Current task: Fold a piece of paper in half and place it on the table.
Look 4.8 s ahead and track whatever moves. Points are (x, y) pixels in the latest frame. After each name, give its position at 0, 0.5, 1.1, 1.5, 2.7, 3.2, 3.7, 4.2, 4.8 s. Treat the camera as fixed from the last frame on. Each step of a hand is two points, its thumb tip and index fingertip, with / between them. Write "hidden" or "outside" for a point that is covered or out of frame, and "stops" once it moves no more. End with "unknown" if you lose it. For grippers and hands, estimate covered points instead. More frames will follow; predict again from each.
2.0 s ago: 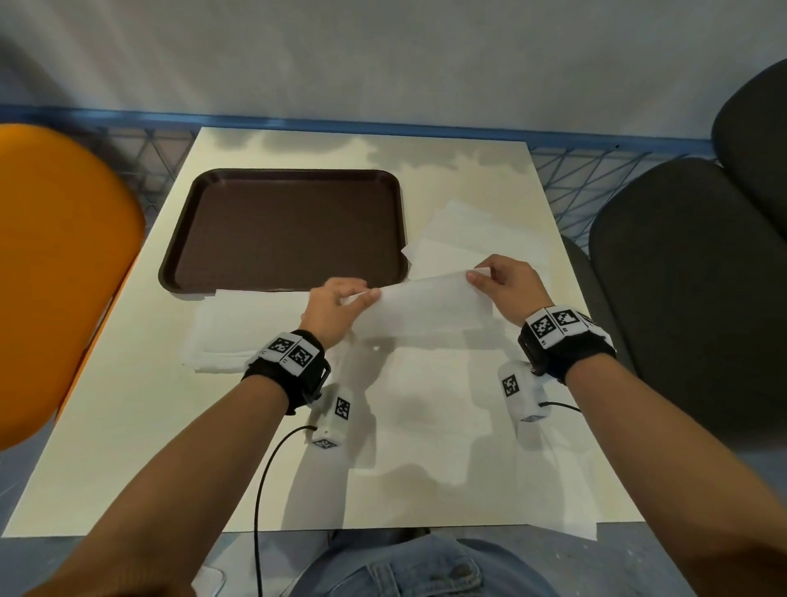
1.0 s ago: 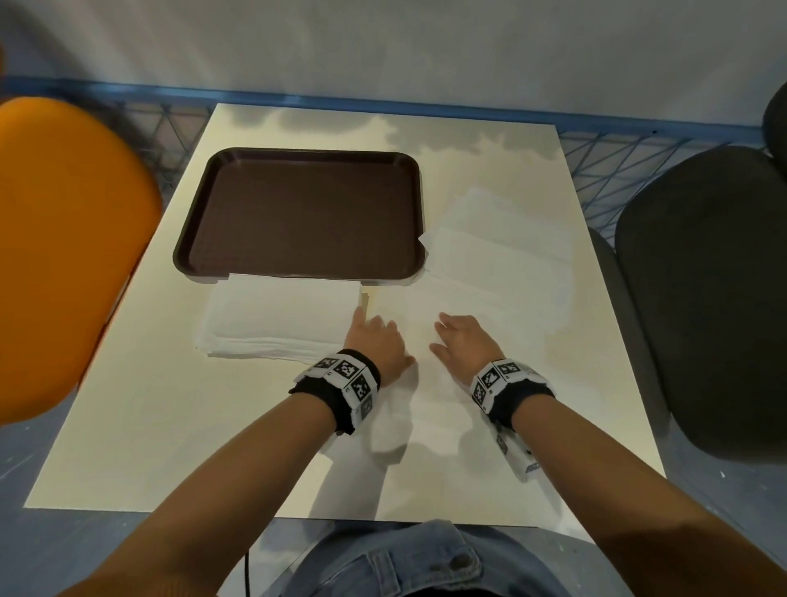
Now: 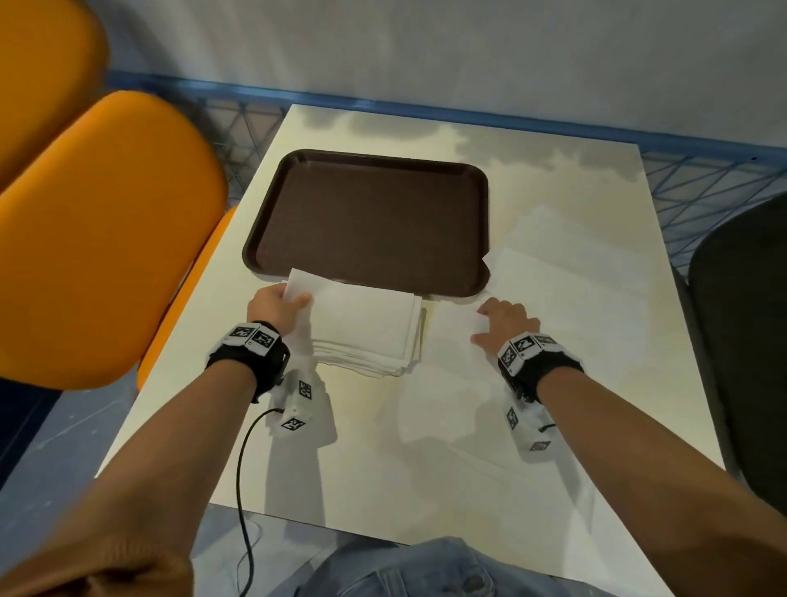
white paper sheet: (461, 363) (466, 341) (479, 326) (503, 330) (516, 421) (512, 408) (403, 327) (373, 360) (373, 360)
left hand: (307, 293)/(298, 294) (431, 301)/(403, 254) (443, 290)/(446, 288) (429, 323)/(439, 310) (487, 397)/(477, 365) (478, 367)/(466, 330) (334, 285)/(325, 297) (329, 307)/(295, 268) (475, 382)/(444, 351)
right hand: (474, 332)/(482, 309) (474, 276)/(474, 285) (513, 317)/(528, 298) (557, 325)/(552, 307) (508, 396)/(506, 368) (496, 373)/(502, 364) (477, 364)/(483, 334) (454, 390)/(462, 352) (498, 368)/(528, 338)

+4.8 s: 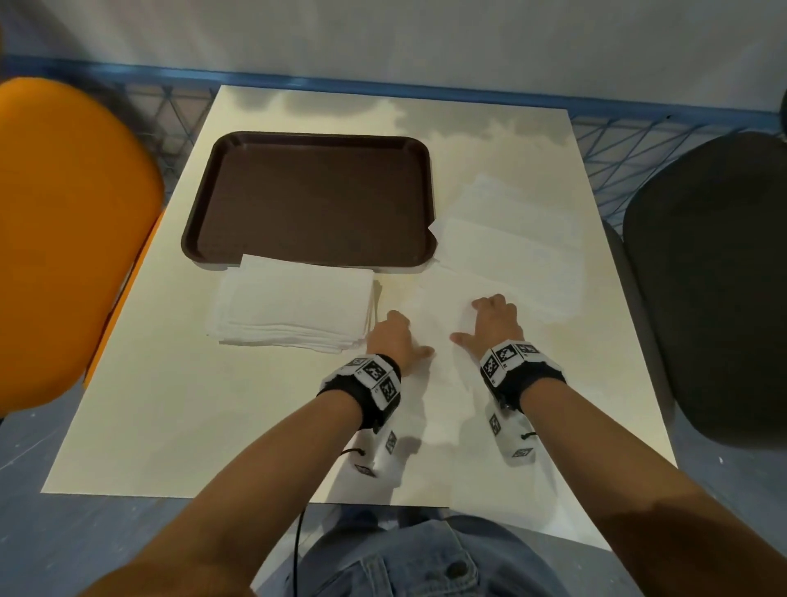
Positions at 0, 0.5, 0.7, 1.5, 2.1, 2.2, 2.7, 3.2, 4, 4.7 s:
white paper sheet: (443, 351) (452, 350) (444, 341) (418, 287) (436, 280) (439, 299) (485, 347) (493, 374) (450, 370) (300, 301)
left hand: (431, 345)/(399, 321) (436, 308)/(421, 316) (417, 288)/(420, 293) (366, 257)/(375, 240) (362, 290)/(377, 268) (360, 285)/(380, 275) (409, 307)/(416, 299) (407, 319)/(431, 319) (424, 348)/(413, 320) (246, 284)/(244, 291)
right hand: (452, 331)/(478, 299) (421, 303)/(416, 276) (437, 296)/(442, 275) (450, 281)/(453, 268) (491, 278)/(479, 263) (504, 284)/(481, 280) (506, 288)/(511, 280) (517, 359)/(502, 337) (460, 347)/(465, 339) (490, 399)/(486, 350)

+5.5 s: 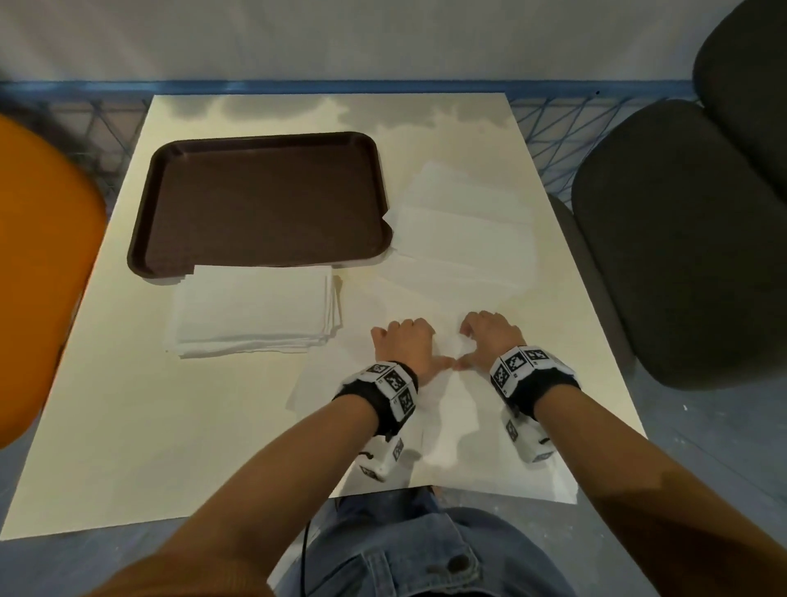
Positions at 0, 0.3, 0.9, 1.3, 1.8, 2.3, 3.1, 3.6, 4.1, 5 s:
white paper sheet: (437, 388) (444, 378) (420, 255) (411, 285) (419, 298) (423, 349) (412, 353) (296, 310) (275, 302) (247, 302)
white paper sheet: hidden hidden hidden hidden hidden hidden hidden (421, 379) (376, 360) (353, 292)
left hand: (455, 356)/(429, 331) (440, 327)/(426, 334) (383, 281)/(375, 286) (365, 272)/(338, 259) (377, 276)/(370, 276) (389, 340)/(384, 309) (397, 329)/(380, 315) (252, 273)/(254, 294) (220, 284)/(198, 274) (339, 271)/(351, 267)
right hand: (451, 362)/(463, 329) (451, 358)/(455, 306) (453, 215)/(452, 222) (460, 262)/(483, 225) (468, 258)/(470, 263) (449, 338)/(446, 303) (420, 326)/(427, 324) (439, 353)/(442, 343) (381, 303)/(368, 291) (404, 248)/(391, 274)

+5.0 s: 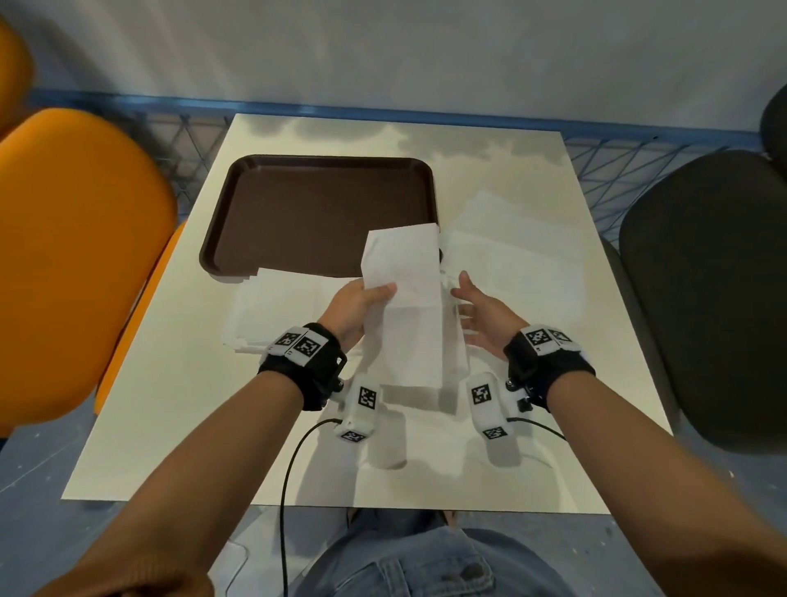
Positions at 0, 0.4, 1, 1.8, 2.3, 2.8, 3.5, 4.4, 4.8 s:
white paper sheet: (406, 308) (416, 314) (457, 331) (459, 378) (454, 332) (328, 308) (313, 312) stops
white paper sheet: hidden hidden hidden hidden hidden (408, 401) (414, 408) (448, 328) (449, 309)
left hand: (394, 287)/(406, 284) (417, 299)/(419, 290) (445, 278)/(430, 284) (444, 367)/(436, 332) (430, 307)/(415, 297) (280, 291)/(274, 301) (392, 324)/(383, 312) (412, 346)/(419, 337) (416, 321)/(401, 302)
right hand: (459, 272)/(441, 295) (417, 307)/(412, 309) (463, 316)/(457, 325) (477, 373)/(479, 340) (463, 321)/(465, 308) (398, 390)/(410, 351) (410, 367)/(414, 369) (468, 270)/(478, 268) (490, 273)/(487, 275)

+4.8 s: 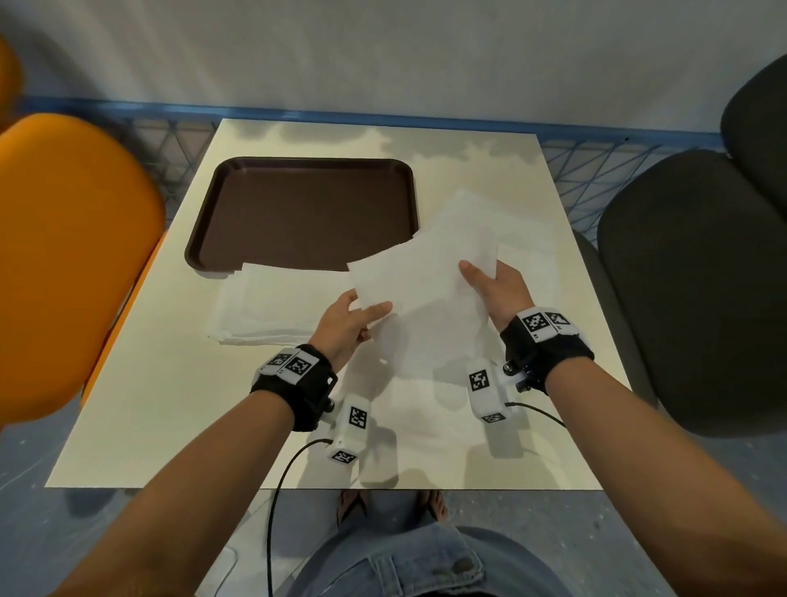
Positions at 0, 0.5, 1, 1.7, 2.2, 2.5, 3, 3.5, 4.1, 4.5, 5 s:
white paper sheet: (424, 295) (429, 317) (442, 315) (427, 369) (408, 362) (367, 295) (287, 293) (272, 280) stops
white paper sheet: hidden hidden hidden hidden hidden hidden (394, 382) (404, 386) (422, 372) (412, 313) (401, 268)
left hand: (393, 307)/(379, 291) (387, 301)/(385, 281) (392, 294)/(388, 304) (422, 380)/(418, 341) (409, 346)/(400, 316) (335, 273)/(326, 288) (256, 298)/(235, 291) (394, 339)/(391, 324) (407, 315)/(396, 316) (390, 279)/(372, 263) (381, 248)/(393, 248)
right hand: (461, 260)/(459, 263) (467, 289)/(495, 241) (489, 275)/(500, 303) (427, 373)/(427, 335) (412, 348)/(421, 342) (415, 281)/(407, 286) (404, 355)/(413, 319) (395, 347)/(405, 340) (418, 322)/(414, 280) (417, 280)/(428, 271) (447, 243)/(459, 216)

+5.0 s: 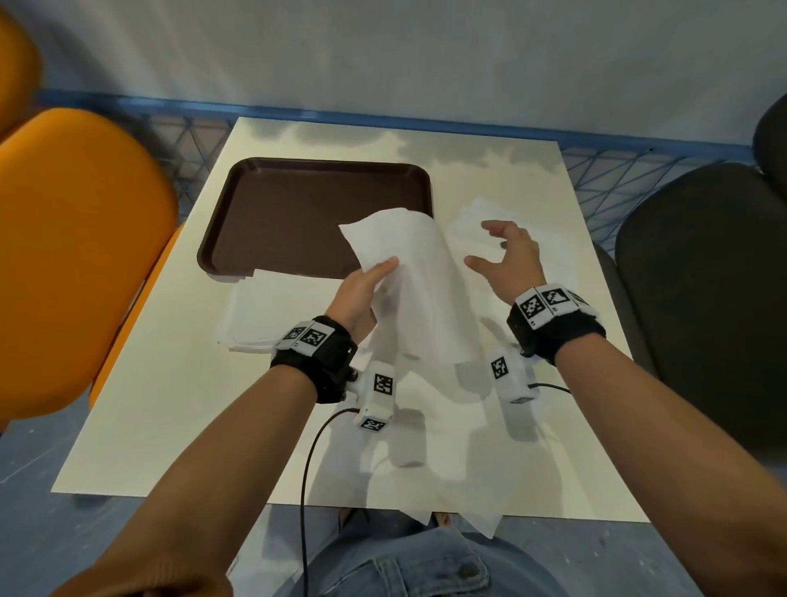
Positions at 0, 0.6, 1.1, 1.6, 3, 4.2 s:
white paper sheet: (418, 283) (401, 308) (408, 270) (419, 282) (295, 310) (292, 313)
white paper sheet: hidden hidden hidden (429, 413) hidden (435, 394)
left hand: (398, 262)/(411, 261) (400, 280)/(411, 271) (384, 295)/(379, 286) (366, 293)/(375, 288) (271, 292)/(226, 280) (397, 345)/(392, 332)
right hand: (467, 257)/(480, 229) (431, 246)/(436, 233) (444, 239)/(449, 235) (478, 283)/(463, 269) (330, 311)/(367, 281) (448, 344)/(452, 342)

